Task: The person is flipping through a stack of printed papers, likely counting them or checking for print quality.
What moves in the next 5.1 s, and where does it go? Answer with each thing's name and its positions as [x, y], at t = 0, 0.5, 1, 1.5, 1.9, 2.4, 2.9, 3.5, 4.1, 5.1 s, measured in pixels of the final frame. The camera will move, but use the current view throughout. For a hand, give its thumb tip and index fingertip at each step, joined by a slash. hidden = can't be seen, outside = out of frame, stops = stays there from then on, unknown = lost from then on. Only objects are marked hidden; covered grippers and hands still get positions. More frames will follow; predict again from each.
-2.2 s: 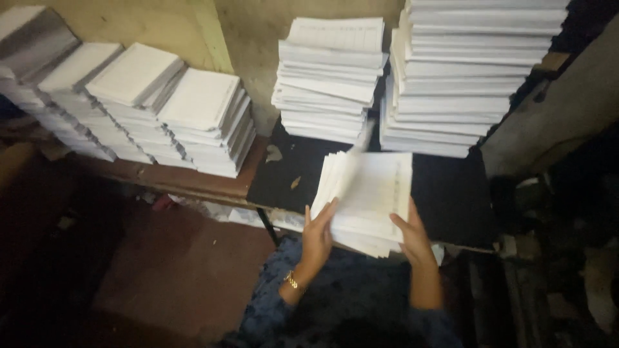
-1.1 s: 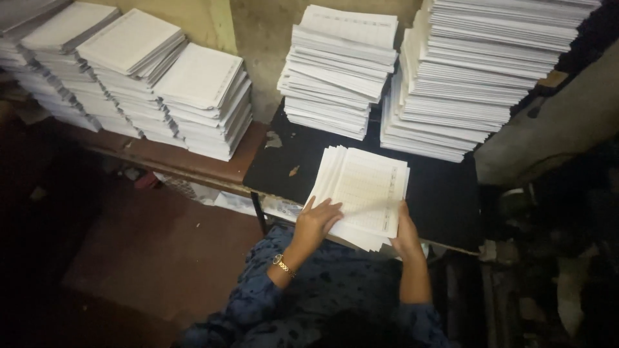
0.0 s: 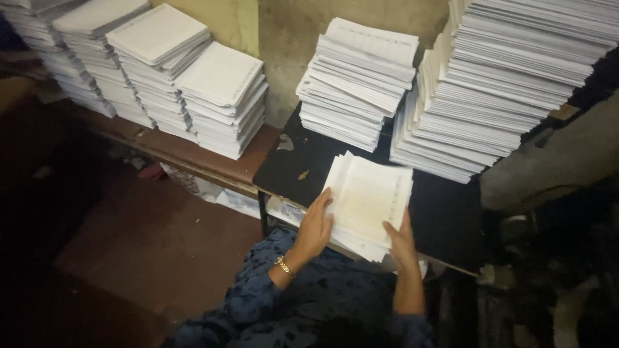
bundle of printed paper sheets: [371, 201] [373, 202] [374, 202] [378, 204] [437, 202] [376, 202] [377, 203] [397, 208] [386, 203] [376, 203]
left hand: [329, 218]/[330, 193] [349, 233]/[348, 222] [348, 226]/[350, 226] [332, 218]/[340, 206] [335, 235]/[348, 216] [349, 237]/[351, 218] [348, 235]/[349, 222] [334, 215]/[340, 209] [355, 240]/[348, 205] [351, 224]/[350, 221]
right hand: [381, 222]/[403, 204] [393, 215]/[402, 204] [407, 215]/[399, 207] [391, 223]/[410, 208] [443, 233]/[474, 210] [385, 224]/[406, 208] [414, 216]/[401, 204] [405, 232]/[429, 217] [396, 223]/[418, 206] [386, 227]/[406, 210]

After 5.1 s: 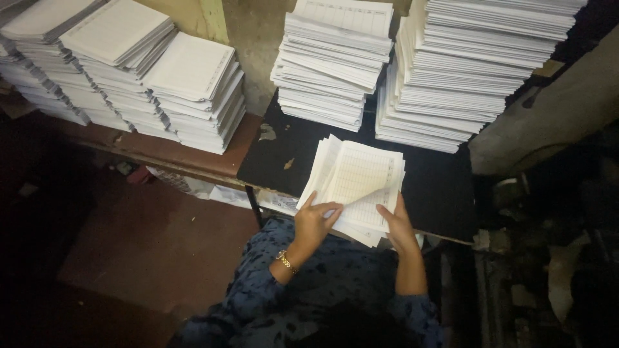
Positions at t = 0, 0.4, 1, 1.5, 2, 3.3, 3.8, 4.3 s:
bundle of printed paper sheets: [364, 186] [368, 186] [391, 171] [360, 182] [358, 181] [365, 179] stops
left hand: [340, 210]/[339, 208] [335, 208]/[343, 194] [341, 228]/[338, 194] [337, 219]/[337, 201] [330, 205]/[337, 189] outside/[255, 343] unknown
right hand: [376, 209]/[395, 189] [379, 207]/[401, 187] [401, 196]/[429, 171] [380, 190]/[387, 177] [398, 186]/[385, 176] [377, 205]/[397, 177] [379, 205]/[397, 177] [377, 202]/[390, 177]

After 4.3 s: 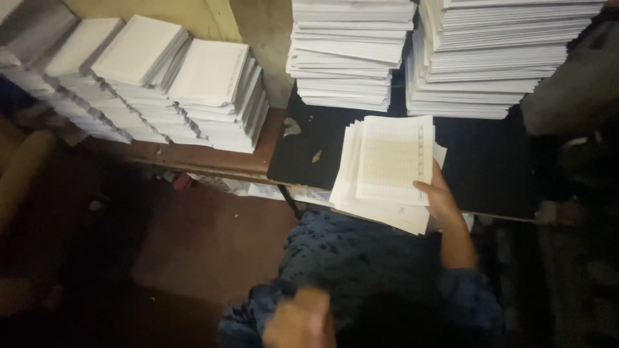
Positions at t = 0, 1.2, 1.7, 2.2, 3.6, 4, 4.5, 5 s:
bundle of printed paper sheets: [395, 160] [396, 161] [471, 150] [398, 162] [398, 160] [397, 167] [428, 160] [428, 146]
left hand: [299, 299]/[302, 304] [376, 197]/[382, 173] [370, 204]/[377, 181] [380, 205]/[381, 178] [378, 188]/[373, 187] [377, 190]/[374, 187] [356, 188]/[359, 175] [384, 215]/[366, 173]
right hand: [412, 185]/[425, 155] [413, 178]/[427, 151] [480, 184]/[517, 144] [414, 180]/[432, 152] [411, 183]/[435, 155] [410, 183]/[433, 156] [447, 183]/[468, 154] [446, 169]/[468, 141]

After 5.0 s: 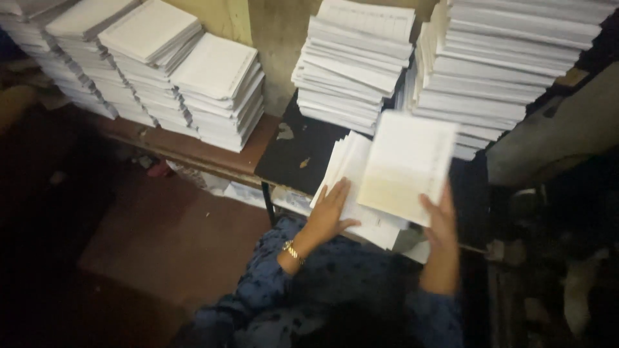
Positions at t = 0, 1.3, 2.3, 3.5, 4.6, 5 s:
bundle of printed paper sheets: [407, 169] [376, 179] [391, 185] [383, 183] stops
left hand: [360, 225]/[350, 184] [363, 222]/[366, 205] [334, 199]/[341, 198] [355, 210]/[358, 203] [361, 215]/[357, 192] [361, 219]/[359, 198]
right hand: [420, 192]/[441, 171] [407, 189]/[406, 175] [405, 208]/[428, 187] [421, 191]/[412, 178] [389, 204]/[413, 180] [400, 199]/[414, 180]

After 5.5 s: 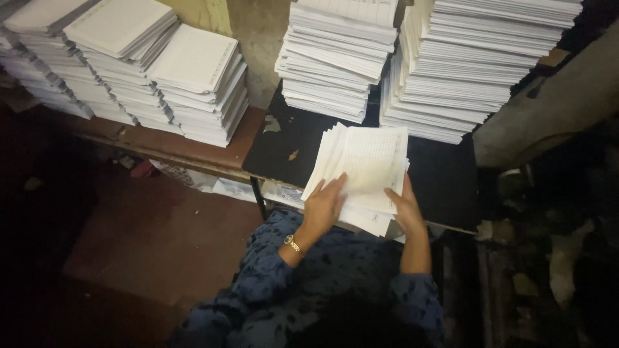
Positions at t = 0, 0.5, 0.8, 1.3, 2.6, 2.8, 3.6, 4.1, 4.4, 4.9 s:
bundle of printed paper sheets: [372, 171] [443, 162] [378, 171] [379, 171] [417, 158] [375, 172] [377, 170] [408, 173] [436, 163] [381, 172]
left hand: [344, 194]/[345, 176] [358, 211]/[353, 189] [356, 205]/[346, 182] [353, 204]/[350, 188] [339, 200]/[347, 182] [359, 205]/[345, 174] [353, 203]/[352, 193] [333, 189]/[342, 177] [347, 204]/[355, 186] [358, 207]/[352, 192]
right hand: [384, 190]/[403, 168] [449, 192]/[485, 165] [390, 190]/[410, 168] [417, 182]/[403, 163] [429, 189]/[458, 162] [388, 194]/[407, 168] [403, 184]/[408, 168] [414, 203]/[442, 175] [436, 199]/[474, 168] [386, 194]/[411, 168]

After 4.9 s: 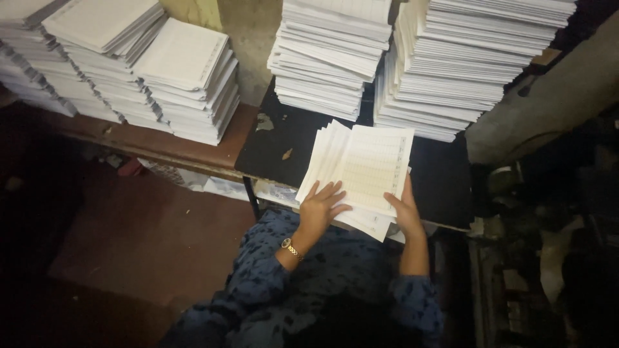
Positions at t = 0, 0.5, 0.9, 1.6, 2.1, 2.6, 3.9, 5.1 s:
bundle of printed paper sheets: [375, 171] [376, 171] [374, 171] [377, 177] [435, 179] [374, 174] [367, 176] [425, 170]
left hand: [353, 208]/[347, 192] [349, 203]/[347, 193] [342, 195]/[346, 188] [341, 193]/[336, 191] [337, 199]/[349, 192] [357, 212]/[342, 177] [355, 209]/[351, 193] [351, 213]/[346, 195]
right hand: [380, 194]/[405, 167] [396, 184]/[405, 165] [384, 194]/[406, 169] [386, 201]/[409, 174] [442, 210]/[473, 181] [386, 197]/[406, 171] [400, 185]/[396, 169] [436, 199]/[464, 174]

